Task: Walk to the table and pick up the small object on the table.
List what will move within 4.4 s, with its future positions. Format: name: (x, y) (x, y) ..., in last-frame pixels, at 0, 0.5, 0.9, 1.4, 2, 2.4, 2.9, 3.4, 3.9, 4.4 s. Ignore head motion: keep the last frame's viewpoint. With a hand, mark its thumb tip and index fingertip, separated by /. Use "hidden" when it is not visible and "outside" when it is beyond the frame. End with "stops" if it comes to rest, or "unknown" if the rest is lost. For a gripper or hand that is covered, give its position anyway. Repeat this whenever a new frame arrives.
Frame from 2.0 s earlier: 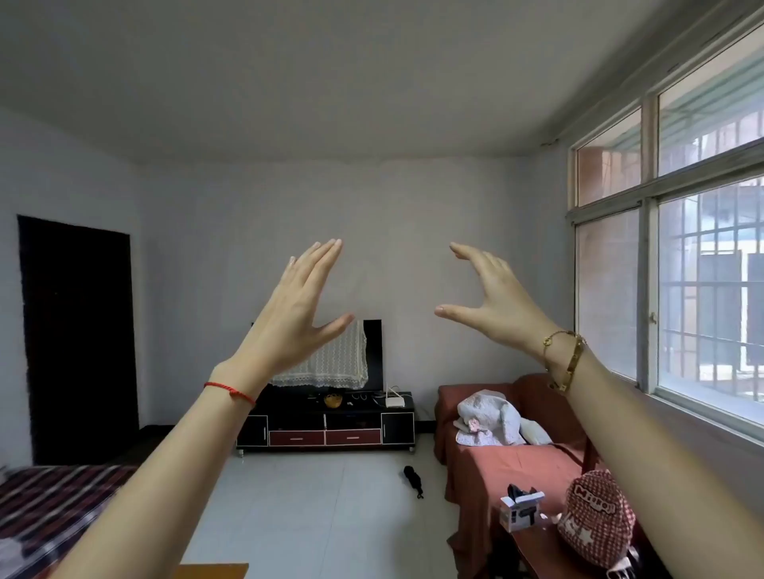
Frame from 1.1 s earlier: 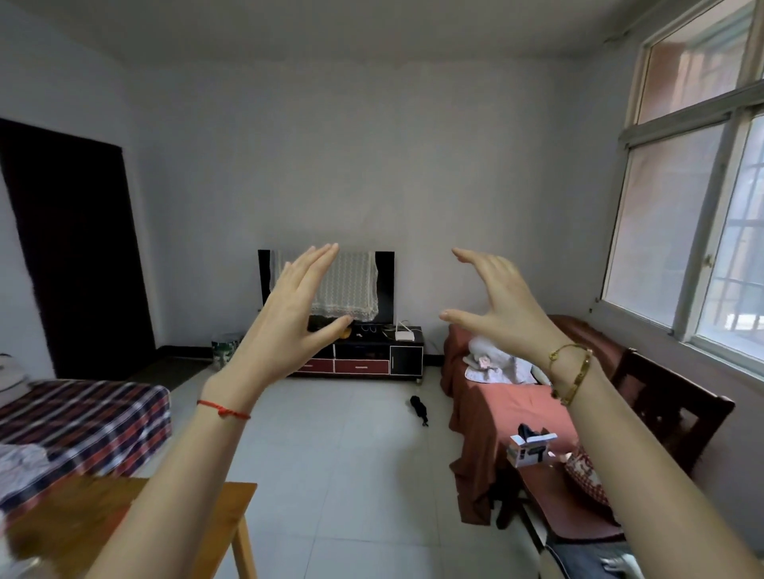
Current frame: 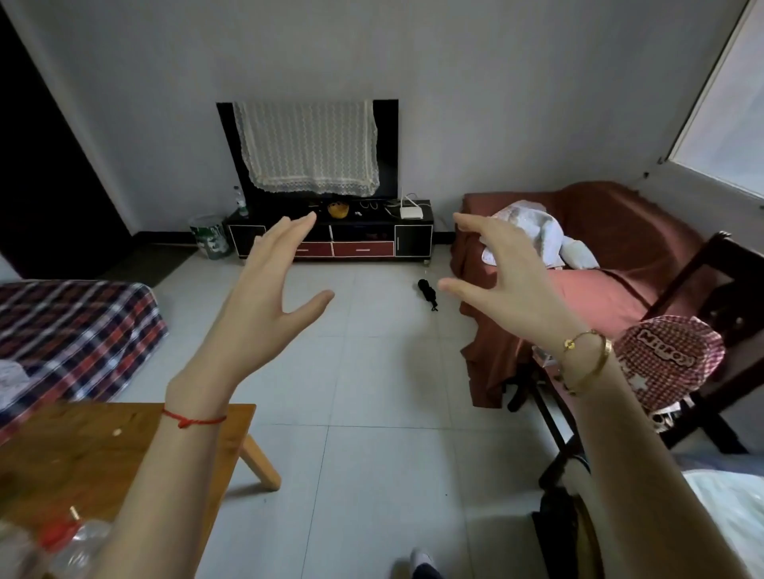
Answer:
left hand: (330, 289)/(311, 213) (363, 251)/(355, 208) (358, 249)/(349, 216) (333, 209)/(326, 185) (315, 189)/(309, 169) (294, 178)/(284, 162) (276, 179)/(257, 166) (254, 193)/(231, 185) (199, 211)/(171, 203) (153, 235)/(118, 229)
right hand: (441, 281)/(456, 218) (428, 239)/(431, 203) (411, 238)/(410, 211) (373, 198)/(373, 179) (347, 183)/(347, 171) (318, 171)/(313, 161) (289, 168)/(275, 161) (258, 185)/(239, 182) (200, 197)/(178, 196) (145, 219)/(118, 221)

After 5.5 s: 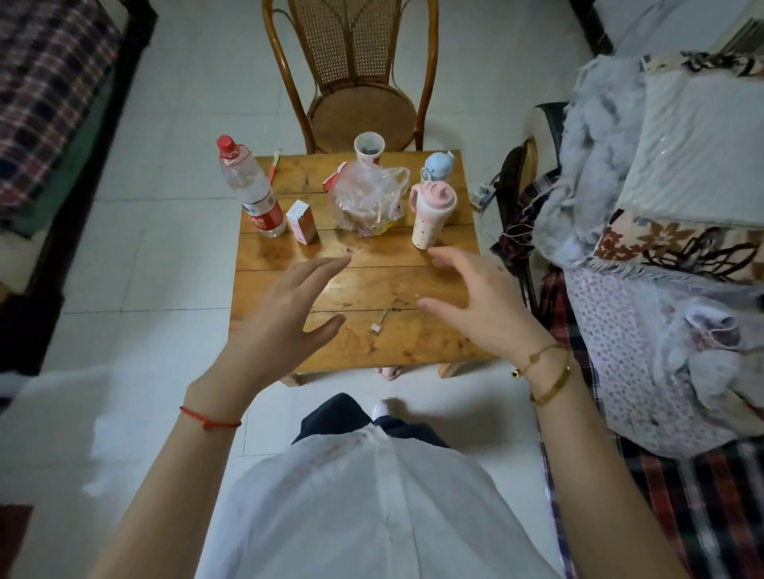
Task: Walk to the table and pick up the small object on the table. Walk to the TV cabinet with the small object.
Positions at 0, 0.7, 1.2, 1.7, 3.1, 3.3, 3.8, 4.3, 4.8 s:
brass key with white label: (378, 324) (378, 324) (378, 324) (378, 324) (380, 306) (379, 294) (375, 290) (372, 305) (258, 347)
left hand: (343, 319)/(348, 257) (340, 277)/(342, 226) (356, 289)/(358, 281) (361, 322)/(364, 319) (375, 314)/(376, 311) (373, 303)/(373, 301) (368, 297)/(367, 291) (364, 316)/(364, 311) (250, 363)/(250, 356)
right hand: (419, 298)/(429, 247) (401, 261)/(409, 224) (397, 283)/(402, 277) (386, 322)/(388, 324) (376, 304)/(385, 310) (376, 293)/(382, 299) (379, 293)/(380, 295) (381, 307)/(378, 309) (265, 349)/(268, 349)

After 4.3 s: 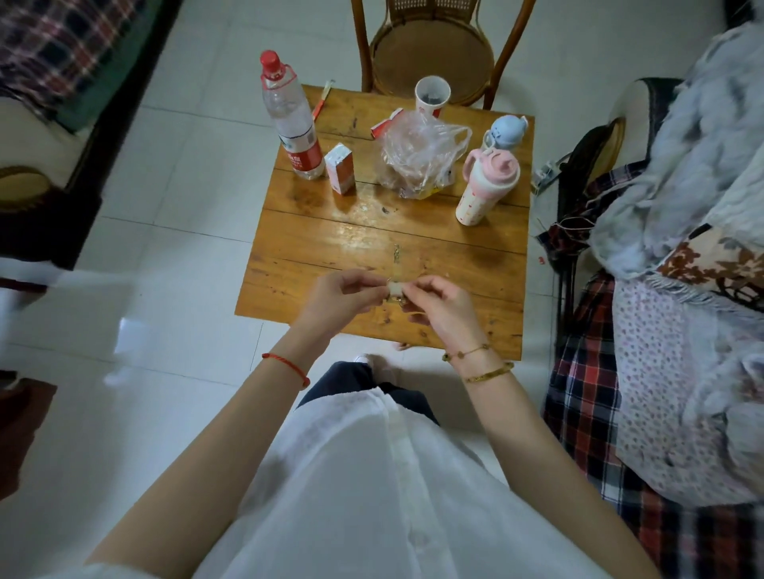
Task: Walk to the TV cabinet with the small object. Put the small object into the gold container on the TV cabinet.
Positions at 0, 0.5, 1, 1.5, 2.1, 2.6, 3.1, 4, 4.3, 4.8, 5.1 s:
brass key with white label: (396, 282) (253, 307) outside outside outside outside outside hidden hidden hidden outside
left hand: (385, 293)/(386, 287) (250, 320)/(251, 313) outside outside outside outside outside unknown
right hand: (406, 288)/(403, 288) (269, 308)/(273, 309) outside/(6, 425) outside outside outside outside outside unknown

